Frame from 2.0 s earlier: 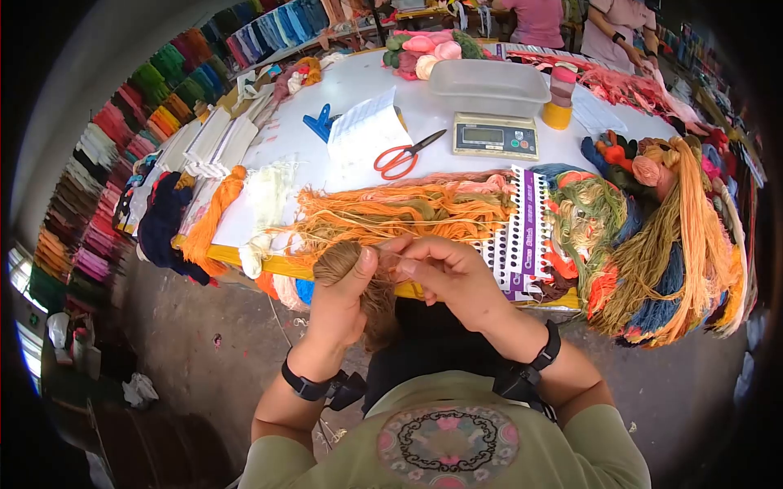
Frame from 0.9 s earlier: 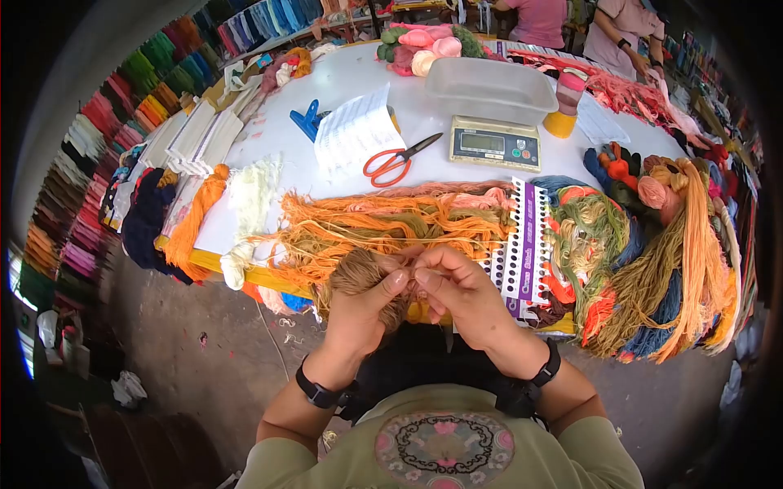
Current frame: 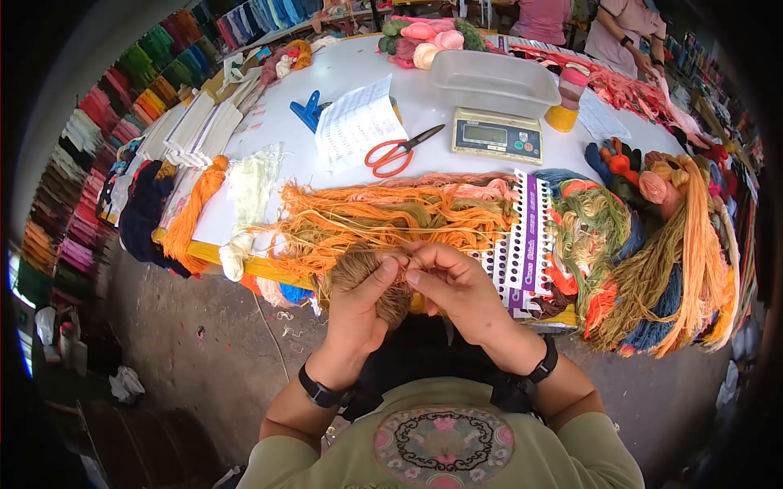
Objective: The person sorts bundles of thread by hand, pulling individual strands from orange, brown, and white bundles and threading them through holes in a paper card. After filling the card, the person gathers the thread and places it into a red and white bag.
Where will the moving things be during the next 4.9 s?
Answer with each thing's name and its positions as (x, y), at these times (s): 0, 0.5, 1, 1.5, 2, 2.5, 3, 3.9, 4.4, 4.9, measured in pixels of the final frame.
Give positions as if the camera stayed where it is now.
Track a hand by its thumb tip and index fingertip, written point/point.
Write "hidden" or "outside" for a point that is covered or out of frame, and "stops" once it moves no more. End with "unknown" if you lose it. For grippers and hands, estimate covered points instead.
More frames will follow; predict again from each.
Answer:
brown thread bundle: (365, 276) (374, 293) (369, 293) (366, 302) (361, 316) (329, 350) (314, 323) (397, 274) (399, 273) (385, 272)
length of brown thread strands: hidden hidden hidden hidden hidden (424, 343) (502, 364) (459, 270) (459, 261) (448, 263)
left hand: (388, 263)/(403, 260) (367, 271)/(417, 251) (387, 275)/(414, 257) (396, 294)/(404, 287) (392, 308)/(403, 294) (308, 344)/(341, 339) (160, 277)/(181, 250) (459, 275)/(453, 283) (455, 271)/(454, 272) (438, 265)/(439, 273)
right hand: (413, 272)/(409, 272) (408, 280)/(404, 276) (417, 284)/(417, 291) (422, 292)/(422, 299) (415, 305)/(415, 311) (453, 304)/(448, 312) (695, 299)/(689, 293) (473, 266)/(473, 267) (471, 267)/(475, 260) (472, 273)/(472, 266)

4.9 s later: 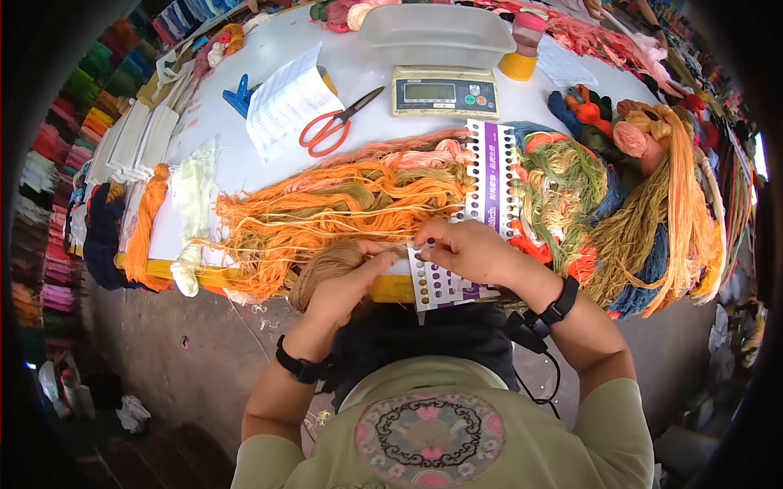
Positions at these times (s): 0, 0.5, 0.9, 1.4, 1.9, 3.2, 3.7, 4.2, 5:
brown thread bundle: (328, 269) (327, 262) (244, 315) (215, 296) (274, 298) (322, 281) (326, 287) (317, 306) (296, 355)
length of brown thread strands: (398, 248) (399, 258) (311, 267) (288, 251) (285, 264) stops
left hand: (385, 253)/(389, 260) (365, 257)/(367, 269) (189, 268)/(197, 276) (145, 249)/(154, 249) (219, 288)/(301, 231) (346, 256)/(371, 235) (342, 264)/(369, 250) (343, 283)/(367, 273) (235, 311)/(249, 309)
right hand: (427, 256)/(427, 247) (419, 261)/(426, 251) (421, 247)/(424, 243) (422, 251)/(424, 244) (367, 276)/(367, 263) (396, 247)/(388, 255) (377, 276)/(377, 280) (381, 285)/(383, 287) (521, 289)/(507, 289)

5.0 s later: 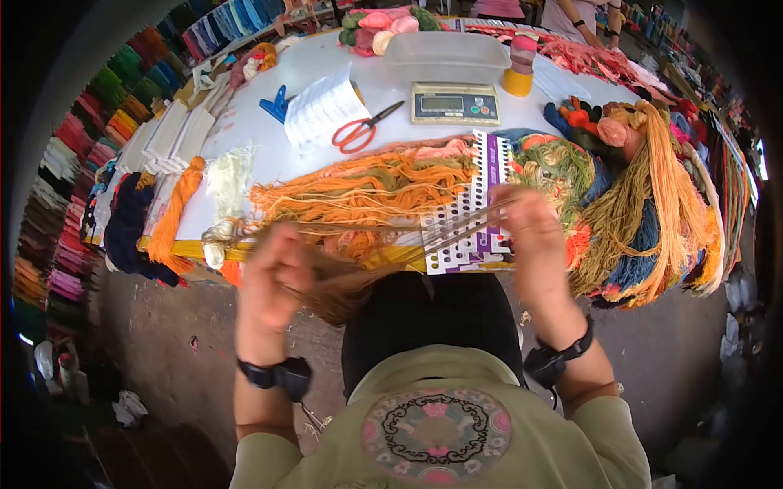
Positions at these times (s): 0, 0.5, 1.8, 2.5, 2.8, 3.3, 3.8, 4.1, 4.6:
brown thread bundle: (324, 281) (252, 290) (366, 223) (363, 214) (281, 272) (300, 204) (276, 222) (240, 248) (329, 202)
length of brown thread strands: (440, 238) (612, 280) (430, 200) (428, 182) (350, 212) (369, 187) (360, 168) stops
white and purple punched thread cards: (475, 210) (475, 210) (482, 187) (483, 182) (482, 181) (474, 182) (475, 176) (462, 179) (483, 149)
orange, olive and pink threads: (365, 193) (365, 193) (365, 193) (365, 193) (365, 193) (371, 187) (372, 172) stops
left hand: (279, 233)/(290, 235) (143, 257)/(148, 244) (407, 214)/(408, 216) (388, 208)/(382, 215) (223, 219)/(227, 219) (334, 213)/(311, 164) (256, 154)/(266, 151) (190, 196)/(223, 198) (290, 167)/(354, 163)
right hand: (512, 212)/(501, 215) (712, 236)/(707, 249) (451, 216)/(451, 211) (449, 211)/(452, 210) (451, 209)/(452, 207) (452, 217)/(450, 213) (452, 213)/(450, 212) (446, 219)/(445, 212) (349, 212)/(350, 199)

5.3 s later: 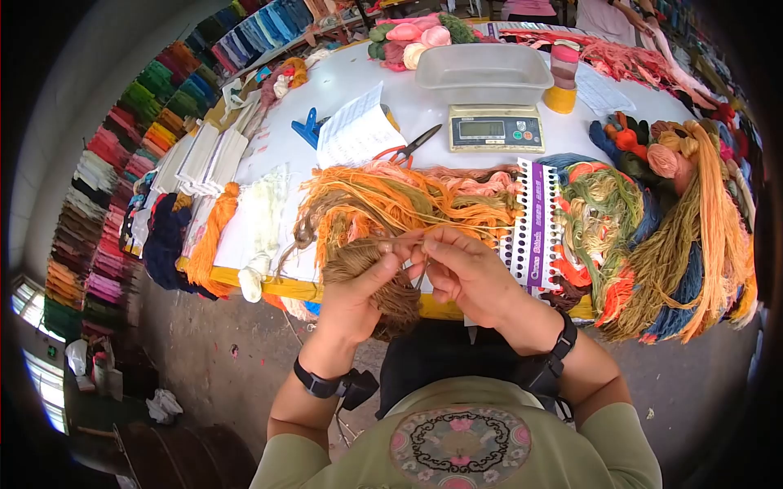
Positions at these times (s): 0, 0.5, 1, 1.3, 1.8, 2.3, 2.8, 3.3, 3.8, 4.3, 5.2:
brown thread bundle: (373, 279) (378, 281) (352, 306) (306, 316) (419, 268) (437, 265) (420, 260) (421, 260) (296, 303) (356, 268) (376, 296)
length of brown thread strands: hidden hidden (486, 290) (614, 332) (484, 260) (495, 250) (490, 250) (490, 250) (379, 254) (277, 327) (277, 327)
white and purple punched thread cards: (529, 227) (529, 227) (529, 227) (529, 227) (523, 249) (531, 233) (529, 232) (530, 229) (520, 231) (521, 243) (521, 243)
left hand: (390, 253)/(409, 241) (395, 255)/(412, 238) (262, 264)/(278, 260) (202, 279)/(212, 265) (478, 261)/(479, 267) (489, 266)/(490, 268) (462, 257)/(468, 262) (456, 260)/(454, 266) (250, 241)/(273, 240) (322, 227)/(349, 213) (353, 245)/(405, 274)
right hand: (429, 244)/(414, 250) (416, 258)/(411, 261) (633, 249)/(625, 246) (755, 286)/(750, 296) (506, 257)/(506, 254) (503, 258)/(506, 249) (503, 261)/(506, 255) (503, 262)/(501, 262) (502, 264)/(504, 257) (391, 305)/(387, 289) (408, 263)/(414, 256)

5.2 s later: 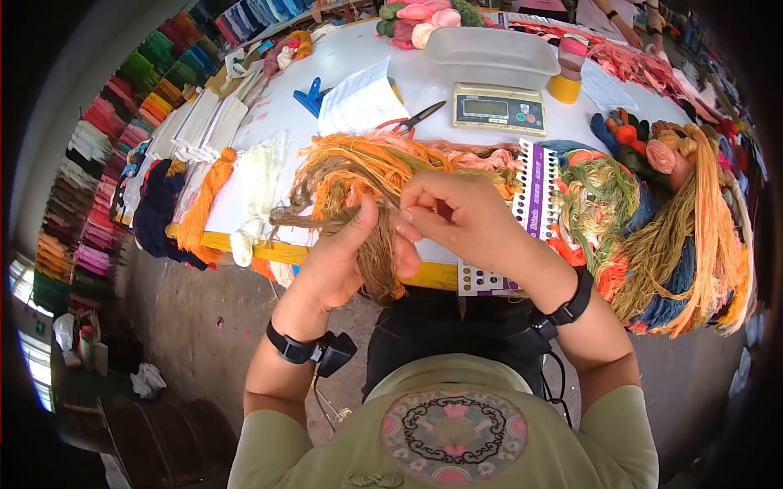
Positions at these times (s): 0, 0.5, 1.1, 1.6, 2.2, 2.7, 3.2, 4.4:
brown thread bundle: (377, 251) (370, 247) (267, 270) (345, 268) (377, 268) (396, 262) (392, 263) (410, 233)
length of brown thread strands: hidden hidden hidden hidden hidden hidden (439, 235) (497, 221)
white and purple punched thread cards: (526, 208) (526, 208) (526, 208) (526, 208) (526, 208) (526, 208) (526, 208) (520, 232)
left hand: (358, 196)/(408, 230) (348, 194)/(392, 208) (162, 214)/(172, 210) (301, 220)/(375, 192) (390, 230)/(416, 217) (411, 225)/(437, 213) (410, 226)/(431, 219) (473, 216)/(478, 224)
right hand: (413, 218)/(419, 210) (443, 184)/(444, 185) (582, 193)/(579, 194) (393, 271)/(398, 249) (443, 231)/(431, 232) (436, 242)/(434, 247) (457, 228)/(446, 233) (523, 217)/(523, 218)

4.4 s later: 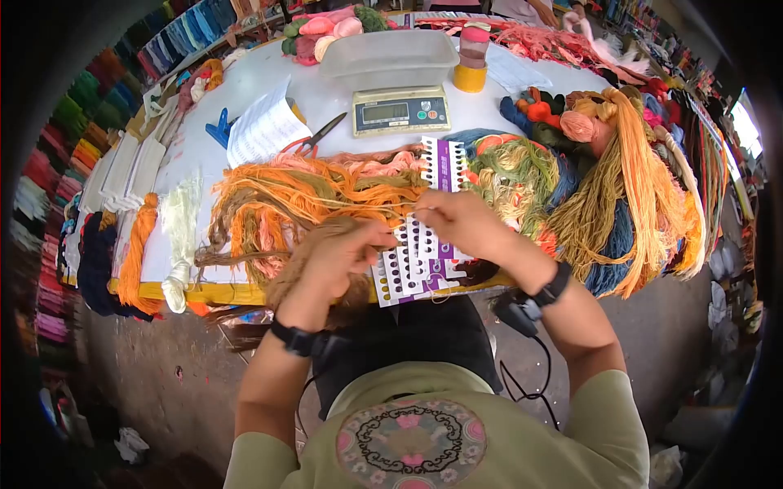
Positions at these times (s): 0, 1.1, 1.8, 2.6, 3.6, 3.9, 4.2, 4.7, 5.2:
brown thread bundle: (316, 254) (325, 241) (307, 231) (321, 246) (301, 250) (299, 247) (298, 245) (315, 260) (316, 268)
length of brown thread strands: (401, 226) (400, 224) (382, 224) (232, 250) stops
white and purple punched thread cards: (428, 232) (430, 219) (433, 218) (437, 197) stops
left hand: (375, 226)/(384, 233) (372, 222)/(375, 228) (331, 227)/(326, 236) (284, 208)/(350, 192) (340, 234)/(351, 222) (346, 235)/(352, 221) (338, 237)/(346, 230) (311, 225)/(364, 205) (326, 235)/(363, 208)
right hand: (427, 217)/(428, 217) (425, 226)/(426, 224) (426, 222)/(429, 225) (356, 240)/(351, 230) (368, 238)/(361, 240) (362, 233)/(355, 237) (371, 221)/(363, 224) (352, 245)/(346, 235) (352, 250)/(348, 246)

